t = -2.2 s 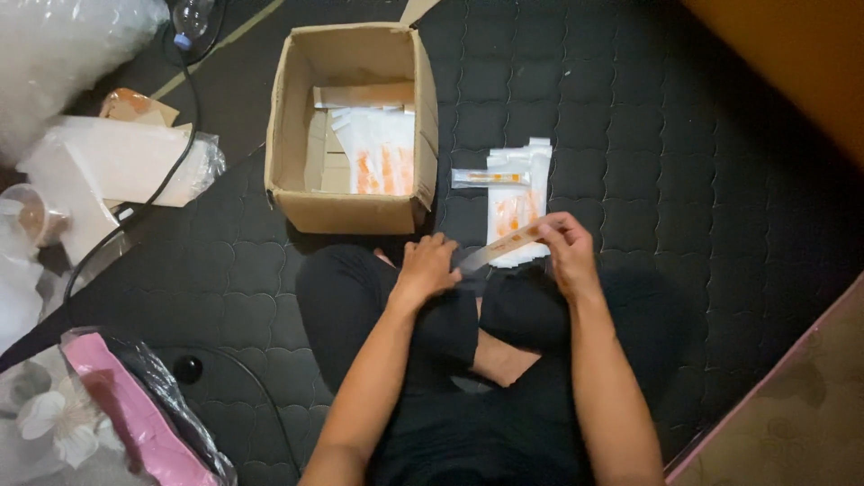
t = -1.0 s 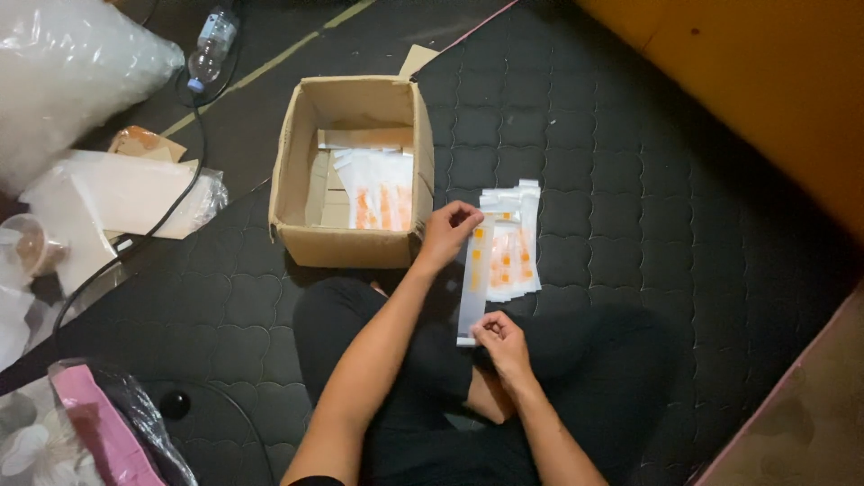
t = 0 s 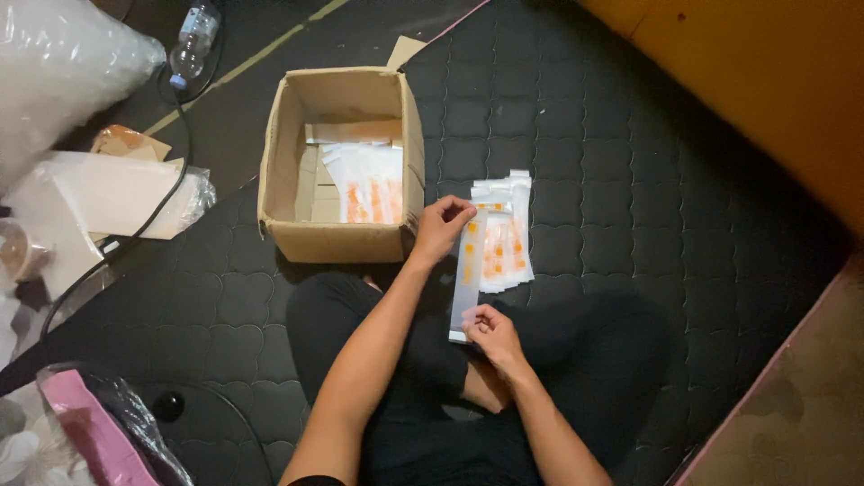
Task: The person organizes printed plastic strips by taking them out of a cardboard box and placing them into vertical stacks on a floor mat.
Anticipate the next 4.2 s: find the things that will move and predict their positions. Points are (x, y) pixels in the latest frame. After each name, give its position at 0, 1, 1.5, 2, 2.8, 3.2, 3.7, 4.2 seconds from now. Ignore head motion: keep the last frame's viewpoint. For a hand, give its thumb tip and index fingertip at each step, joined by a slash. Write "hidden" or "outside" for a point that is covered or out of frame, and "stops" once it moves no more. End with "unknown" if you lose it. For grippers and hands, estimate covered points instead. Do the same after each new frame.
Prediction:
translucent plastic strip with orange print: (467, 275) (467, 256) (478, 251) (477, 250) (499, 254) (480, 240) (468, 240) (466, 239)
left hand: (478, 210)/(474, 207) (415, 246)/(416, 245) (411, 245)/(413, 244) (409, 247)/(410, 248) (480, 255)/(477, 239) (479, 199)/(474, 199) (468, 185)/(464, 186) (465, 186)/(463, 186)
right hand: (463, 327)/(463, 317) (472, 264)/(475, 259) (524, 255)/(525, 249) (524, 256)/(527, 251) (494, 244)/(500, 250) (477, 258)/(481, 255) (471, 291)/(472, 287) (466, 302)/(468, 294)

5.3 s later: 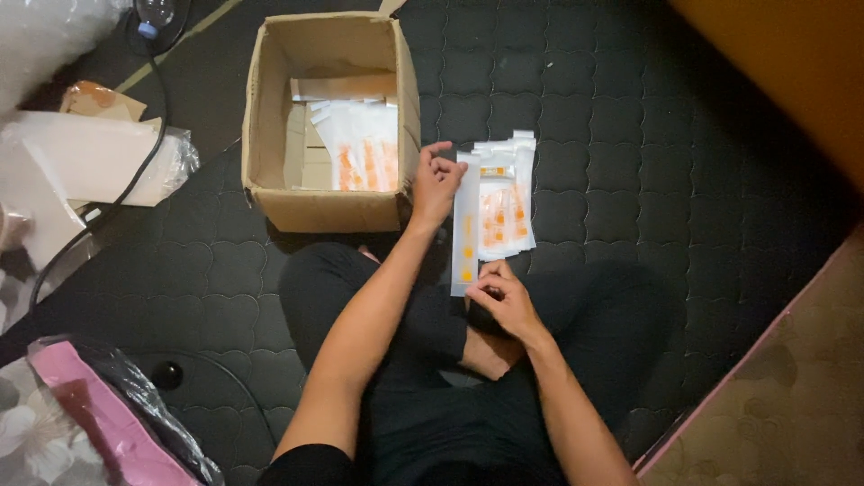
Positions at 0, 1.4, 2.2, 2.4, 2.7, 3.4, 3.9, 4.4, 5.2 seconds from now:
translucent plastic strip with orange print: (466, 225) (475, 246) (476, 252) (481, 251) (529, 242) (507, 242) (492, 234) (494, 235) (480, 258)
left hand: (464, 165)/(449, 146) (482, 177)/(475, 181) (486, 184)/(481, 184) (486, 180)/(480, 183) (461, 213)/(457, 207) (438, 233)/(436, 231) (422, 230)/(422, 228) (423, 231)/(424, 230) (490, 247)/(486, 232)
right hand: (467, 292)/(473, 292) (470, 278)/(467, 265) (469, 305)/(466, 294) (479, 304)/(477, 294) (577, 262)/(604, 246) (511, 234)/(515, 236) (532, 228)/(533, 233) (533, 228)/(535, 233) (486, 238)/(482, 243)

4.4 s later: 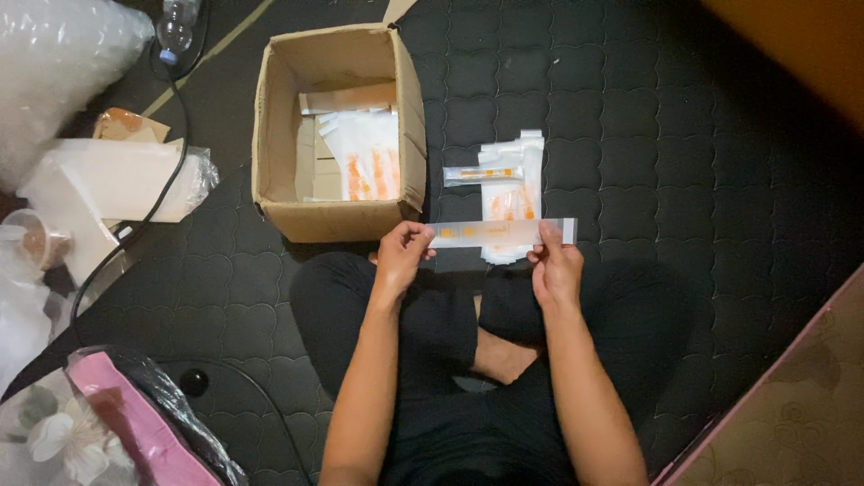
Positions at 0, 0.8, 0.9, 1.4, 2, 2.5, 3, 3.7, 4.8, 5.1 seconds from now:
translucent plastic strip with orange print: (501, 234) (487, 257) (492, 260) (490, 238) (485, 234) (484, 236) (484, 238) (477, 227) (486, 221) (487, 223)
left hand: (430, 232)/(431, 231) (496, 246)/(491, 230) (498, 234)/(493, 234) (490, 174)/(485, 184) (486, 170)/(480, 178) (487, 173)/(482, 181) (487, 178)/(483, 182) (462, 219)/(461, 221) (443, 215)/(442, 216) (443, 217)/(442, 216)
right hand: (541, 225)/(543, 230) (492, 237)/(489, 242) (488, 237)/(487, 248) (489, 280)/(485, 282) (486, 289)/(482, 290) (481, 291)/(477, 294) (482, 287)/(493, 266) (483, 236)/(485, 231) (540, 223)/(541, 215) (538, 223)/(539, 217)

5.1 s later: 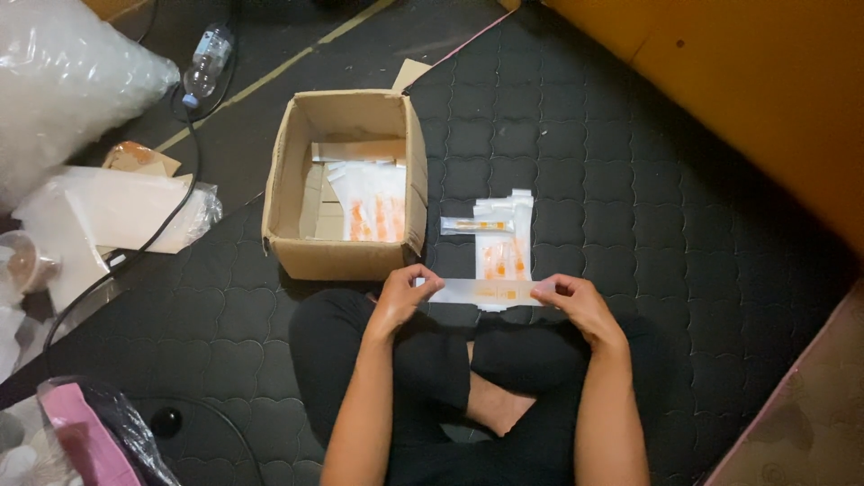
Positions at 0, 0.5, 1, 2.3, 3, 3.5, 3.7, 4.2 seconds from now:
translucent plastic strip with orange print: (483, 292) (471, 288) (481, 292) (478, 288) (483, 286) (494, 289) (502, 280) (502, 264)
left hand: (442, 284)/(440, 283) (451, 283)/(449, 282) (485, 276)/(483, 274) (481, 236)/(477, 242) (485, 240)/(483, 247) (467, 247)/(465, 222) (457, 242)/(456, 238) (459, 227)/(454, 222)
right hand: (532, 295)/(533, 289) (464, 320)/(471, 278) (484, 284)/(478, 289) (475, 345)/(470, 339) (486, 292)/(492, 279) (499, 285)/(507, 271) (507, 277)/(517, 257) (509, 259)/(517, 236)

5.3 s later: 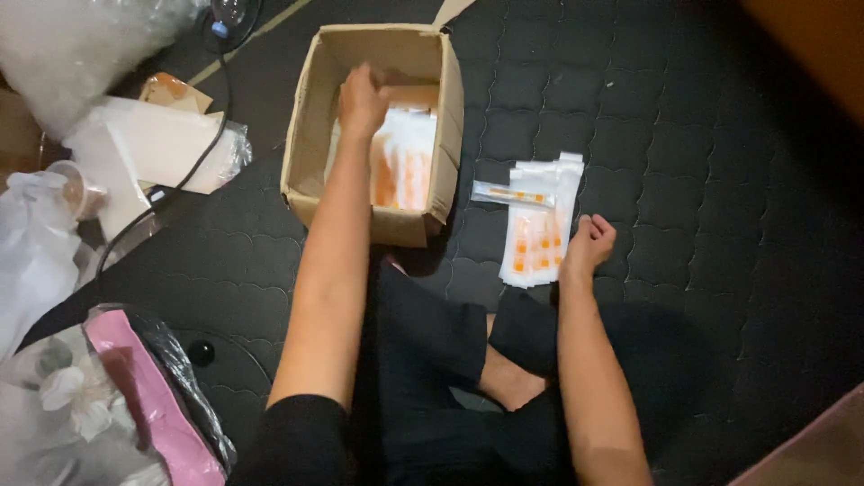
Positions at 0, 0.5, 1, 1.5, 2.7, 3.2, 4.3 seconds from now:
translucent plastic strip with orange print: hidden (383, 158) (385, 147) (571, 315) (533, 292) (535, 290) (527, 303)
left hand: (384, 90)/(380, 82) (379, 137)/(369, 131) (395, 139)/(381, 114) (513, 292)/(509, 290) (483, 280)/(483, 282) (483, 278)/(483, 279) (546, 248)/(541, 248)
right hand: (588, 219)/(595, 218) (589, 217)/(598, 216) (560, 251)/(558, 248) (552, 297)/(559, 296) (609, 296)/(611, 301) (610, 296)/(613, 300) (514, 309)/(522, 313)

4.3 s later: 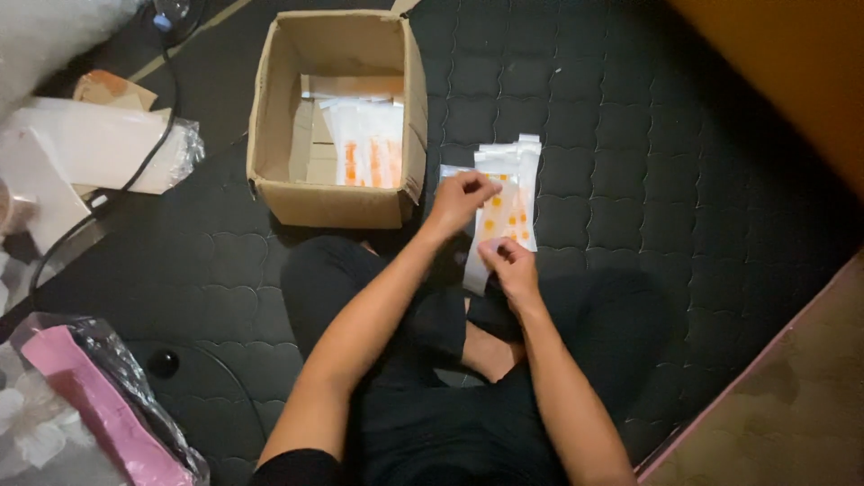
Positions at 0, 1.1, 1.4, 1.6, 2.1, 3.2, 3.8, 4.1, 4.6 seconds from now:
translucent plastic strip with orange print: (487, 238) (479, 230) (482, 226) (492, 226) (535, 245) (505, 223) (507, 225) (534, 236) (494, 229)
left hand: (499, 186)/(495, 188) (484, 161)/(484, 158) (484, 159)/(484, 156) (482, 160)/(482, 157) (484, 230)/(483, 230) (445, 219)/(446, 220) (450, 228)/(449, 225) (479, 275)/(468, 247) (503, 194)/(501, 195)
right hand: (476, 245)/(483, 248) (465, 274)/(468, 275) (472, 272)/(475, 273) (490, 271)/(492, 271) (508, 255)/(519, 246) (542, 223)/(546, 232) (548, 223)/(551, 233) (554, 222)/(557, 220) (489, 236)/(493, 234)

